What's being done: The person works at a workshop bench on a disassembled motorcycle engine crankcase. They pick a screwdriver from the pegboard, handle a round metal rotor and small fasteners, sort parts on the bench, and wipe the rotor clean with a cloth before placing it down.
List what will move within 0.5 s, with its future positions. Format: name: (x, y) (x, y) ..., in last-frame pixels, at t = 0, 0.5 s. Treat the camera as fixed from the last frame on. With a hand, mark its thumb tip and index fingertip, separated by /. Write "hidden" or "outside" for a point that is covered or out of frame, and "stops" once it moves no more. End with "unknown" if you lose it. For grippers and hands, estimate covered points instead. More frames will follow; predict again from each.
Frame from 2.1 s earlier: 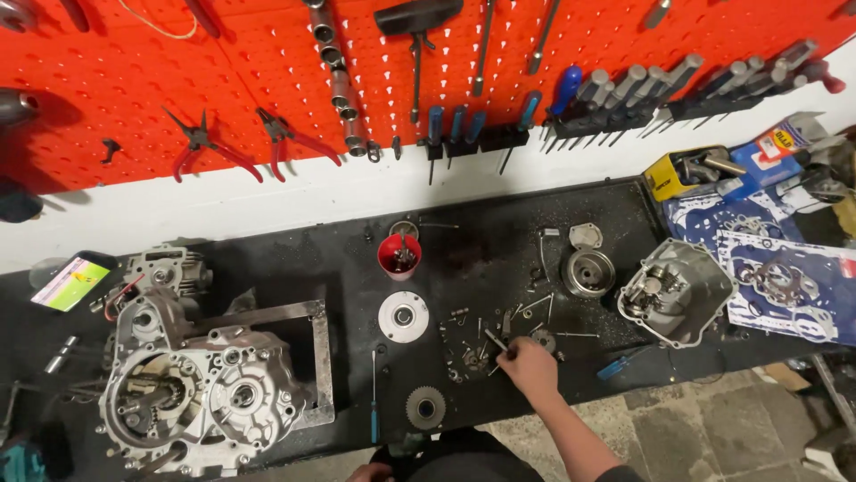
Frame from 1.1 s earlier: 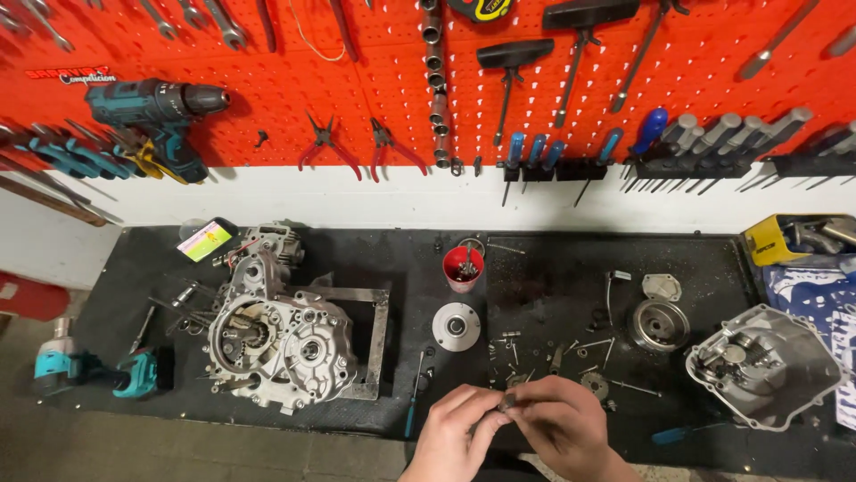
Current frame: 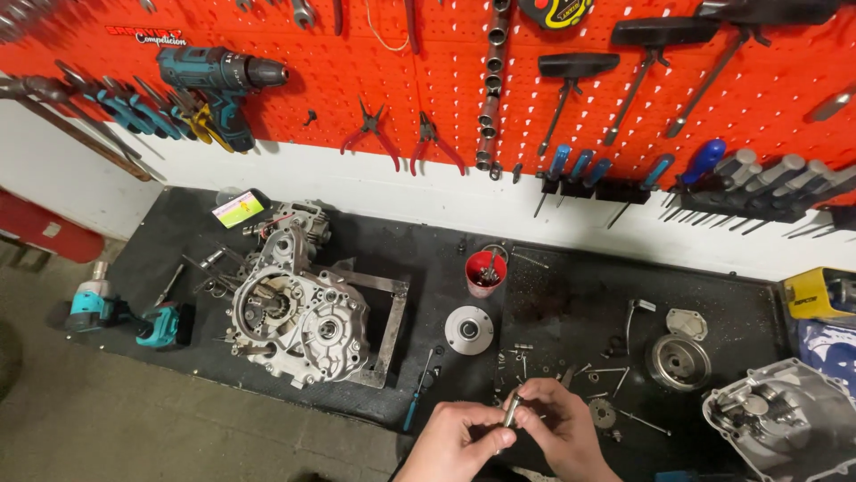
short steel shaft pin: (511, 411) (463, 395)
left hand: (511, 436)/(513, 419) (462, 408)/(458, 399)
right hand: (521, 412)/(524, 395) outside/(541, 474)

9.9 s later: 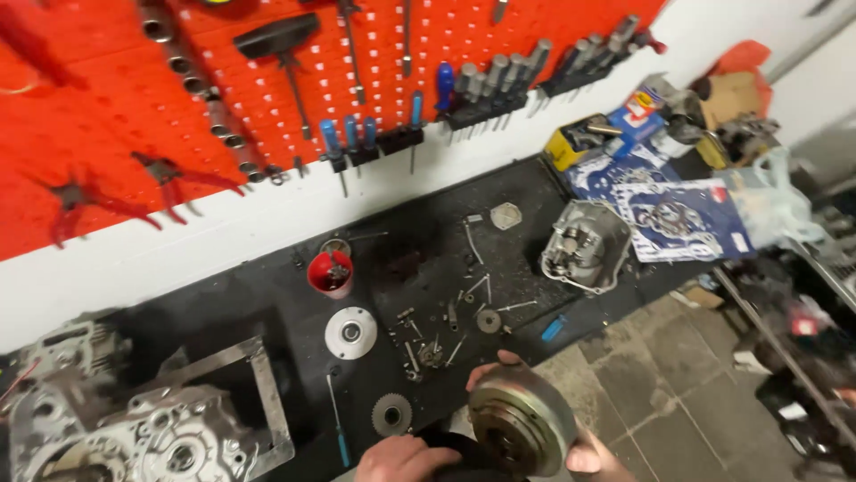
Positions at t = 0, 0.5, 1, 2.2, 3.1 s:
round metal flywheel rotor: (522, 422) hidden hidden (800, 375) (819, 382)
blue-handled screwdriver: (556, 325) (556, 325) (569, 337) (766, 373) (801, 376)
left hand: (445, 474)/(448, 453) (537, 386)/(537, 364) (567, 339)/(564, 328) (748, 387)/(783, 373) (785, 393)/(828, 375)

